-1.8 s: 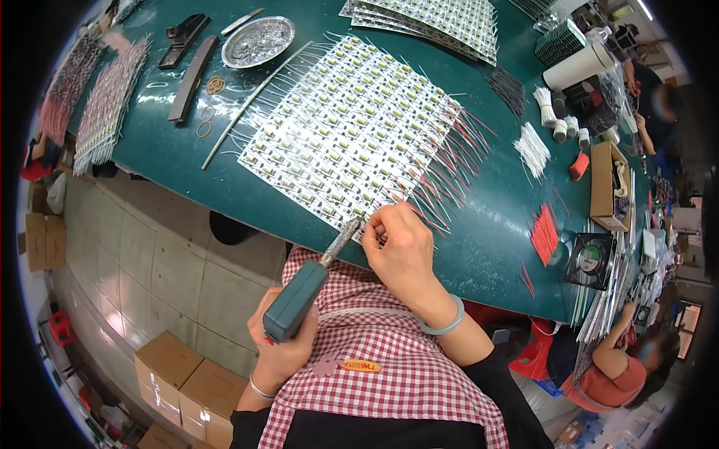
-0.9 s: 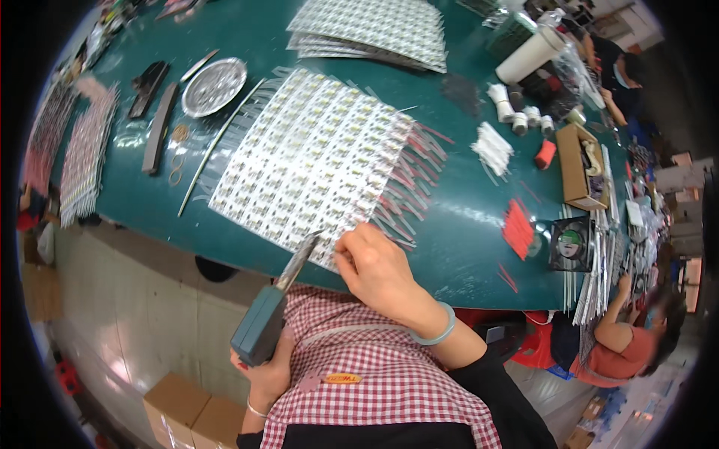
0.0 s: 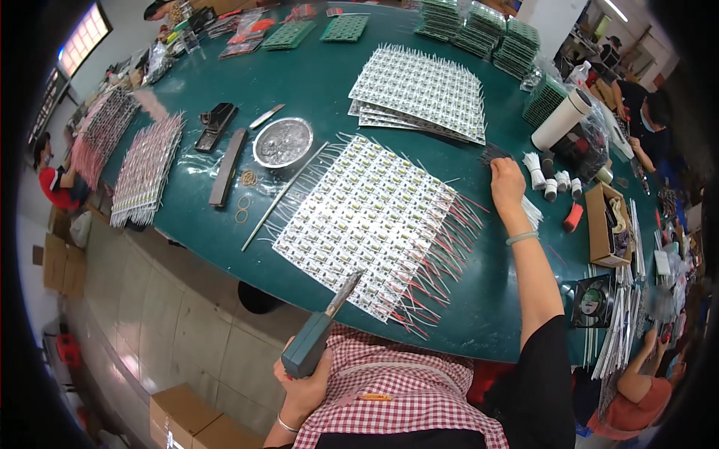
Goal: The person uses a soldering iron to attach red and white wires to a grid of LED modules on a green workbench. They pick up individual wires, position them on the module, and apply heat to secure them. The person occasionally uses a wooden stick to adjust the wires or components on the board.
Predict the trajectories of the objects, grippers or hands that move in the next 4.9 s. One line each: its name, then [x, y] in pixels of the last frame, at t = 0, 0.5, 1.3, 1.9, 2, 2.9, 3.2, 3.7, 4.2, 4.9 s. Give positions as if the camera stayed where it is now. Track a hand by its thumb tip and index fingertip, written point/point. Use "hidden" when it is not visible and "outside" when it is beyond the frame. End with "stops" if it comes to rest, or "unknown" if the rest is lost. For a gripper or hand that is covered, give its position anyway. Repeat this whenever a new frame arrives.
teal soldering gun: [312, 335] [307, 347] [312, 364] [319, 363] [319, 363] [179, 225] [187, 192] [193, 191] stops
long thin wooden stick: [281, 194] [281, 194] [281, 194] [281, 194] [281, 194] [281, 194] [281, 194] [281, 194] [283, 185] [281, 300]
short black wire: hidden [501, 168] [378, 309] [377, 308] [377, 308] hidden hidden hidden hidden hidden
left hand: [329, 354]/[315, 343] [324, 362]/[313, 350] [324, 380]/[316, 367] [327, 378]/[322, 369] [327, 377]/[322, 369] [190, 232]/[194, 228] [190, 188]/[197, 198] [262, 208]/[252, 201] [266, 208]/[257, 207] [260, 350]/[265, 352]
right hand: [492, 165]/[493, 164] [504, 168]/[504, 166] [382, 312]/[384, 311] [382, 312]/[384, 311] [382, 312]/[384, 311] [389, 298]/[390, 277] [396, 297]/[395, 281] [403, 307]/[397, 284] [407, 301]/[402, 284] [351, 276]/[354, 273]

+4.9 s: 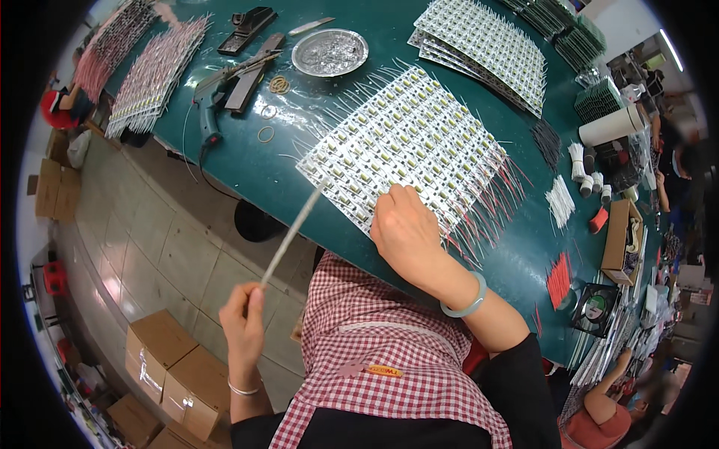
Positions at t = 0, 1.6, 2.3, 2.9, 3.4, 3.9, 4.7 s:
long thin wooden stick: [292, 232] [336, 259] [364, 226] [372, 218] [374, 215] [391, 200] [398, 190]
left hand: [257, 289]/[261, 292] [297, 309]/[296, 307] [321, 278]/[320, 273] [331, 263]/[329, 261] [329, 261]/[328, 258] [347, 250]/[345, 245] [353, 239]/[351, 235]
right hand: [379, 217]/[384, 215] [418, 221]/[421, 206] [416, 223]/[418, 208] [416, 223]/[417, 208] [436, 196]/[433, 182] [441, 184]/[441, 168] [438, 187]/[442, 174]

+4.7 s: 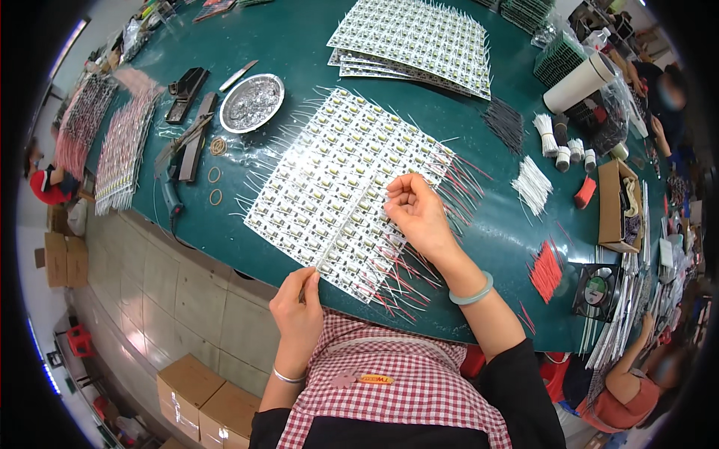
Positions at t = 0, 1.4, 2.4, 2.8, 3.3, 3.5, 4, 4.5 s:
long thin wooden stick: [347, 219] [355, 218] [364, 235] [366, 237] [368, 232] [367, 229] [372, 222] [346, 220]
left hand: [313, 275]/[311, 271] [316, 278]/[318, 267] [331, 289]/[336, 273] [329, 302]/[342, 272] [332, 302]/[344, 266] [336, 302]/[345, 263] [337, 301]/[353, 255] [303, 304]/[317, 267]
right hand: [387, 206]/[390, 192] [410, 179]/[393, 171] [396, 194]/[401, 183] [392, 199]/[400, 185] [388, 199]/[397, 188] [387, 198]/[392, 190] [385, 203]/[390, 193] [412, 160]/[413, 155]

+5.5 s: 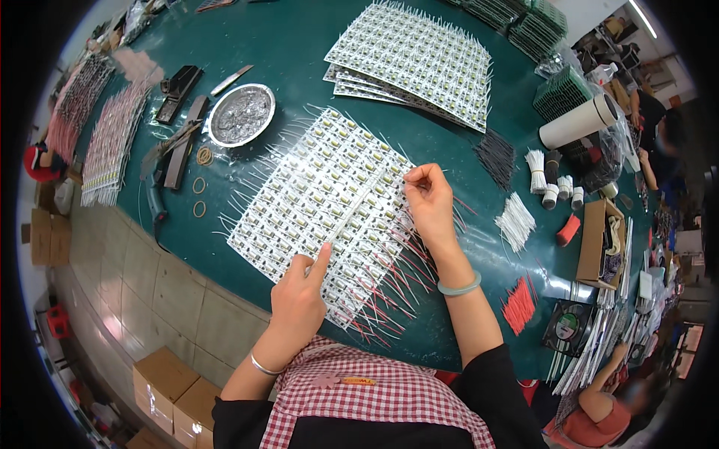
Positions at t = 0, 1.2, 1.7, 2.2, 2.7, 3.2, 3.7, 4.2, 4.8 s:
long thin wooden stick: [355, 205] [393, 187] [400, 195] [395, 187] [393, 193] [291, 179] [304, 182] [307, 189] [307, 199]
small bunch of red wires: hidden hidden hidden hidden hidden [497, 348] [497, 348] [488, 346] [510, 305]
left hand: [309, 285]/[328, 247] [342, 244]/[359, 221] [349, 254]/[365, 231] [352, 250]/[372, 219] [360, 251]/[373, 216] [272, 246]/[277, 218] [272, 230]/[284, 198] [266, 228]/[280, 199] [274, 245]/[290, 209]
right hand: [407, 185]/[410, 178] [407, 191]/[420, 186] [438, 161]/[434, 147] [418, 169]/[417, 162] [415, 168]/[414, 164] [334, 282]/[329, 244] [374, 305]/[377, 271] [485, 349]/[495, 344] [509, 311]/[514, 310]

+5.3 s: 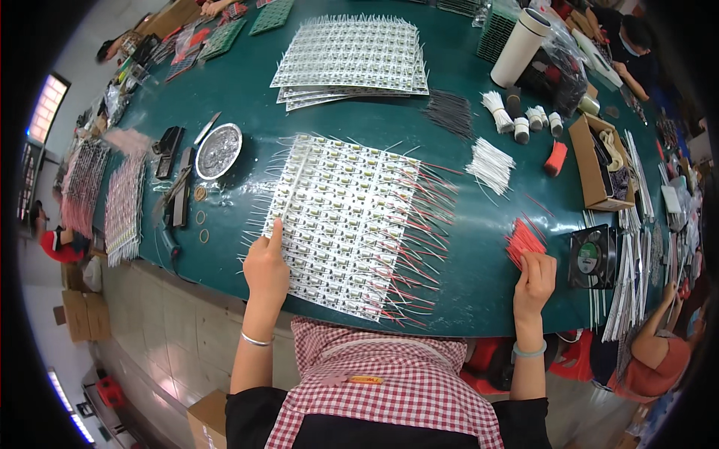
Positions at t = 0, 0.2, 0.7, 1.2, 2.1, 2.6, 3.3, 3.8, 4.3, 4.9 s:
teal soldering gun: [161, 217] [161, 217] [161, 217] [167, 208] [150, 225] [195, 226] [331, 183] [334, 185] [327, 183] [334, 187]
small bunch of red wires: [524, 251] [524, 251] [529, 241] hidden hidden hidden [394, 161] stops
left hand: [273, 250]/[277, 218] [272, 253]/[277, 218] [217, 241]/[207, 221] [177, 235]/[165, 225] [165, 238]/[160, 236] [195, 253]/[201, 230] [346, 220]/[336, 209] [348, 222]/[339, 215] stops
right hand: [524, 257]/[527, 254] [529, 257]/[531, 253] [529, 252]/[529, 245] [475, 236]/[479, 234] [480, 227]/[478, 222] [412, 168]/[400, 155] [398, 176]/[393, 159] stops

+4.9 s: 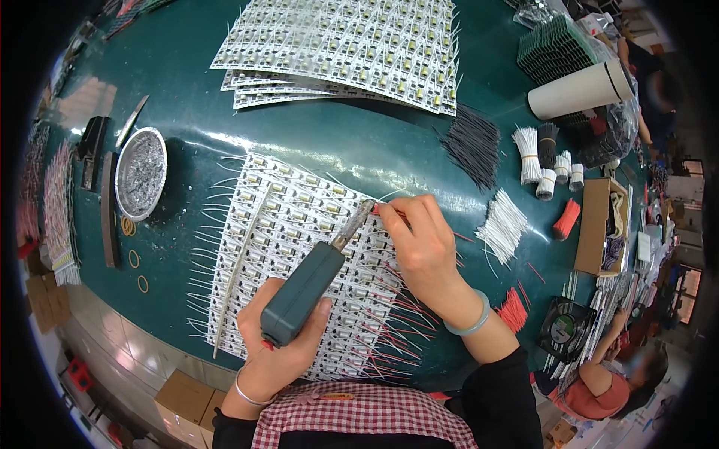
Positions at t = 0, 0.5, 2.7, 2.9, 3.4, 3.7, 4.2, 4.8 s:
teal soldering gun: [310, 283] [260, 287] [295, 318] [298, 317] [295, 320] [293, 322] [290, 330] [297, 332]
small bunch of red wires: [391, 212] [392, 212] [382, 244] [382, 244] [384, 245] [383, 245] [378, 258] [378, 260]
left hand: [323, 304]/[308, 294] [293, 322]/[266, 280] [309, 339]/[300, 325] [309, 339]/[300, 327] [306, 340]/[299, 330] [306, 344]/[299, 329] [303, 350]/[295, 336] [305, 348]/[297, 340]
right hand: [392, 229]/[387, 207] [390, 226]/[388, 208] [382, 261]/[375, 238] [384, 261]/[375, 238] [383, 261]/[375, 237] [381, 260]/[375, 238] [377, 274]/[371, 254] [377, 276]/[369, 254]

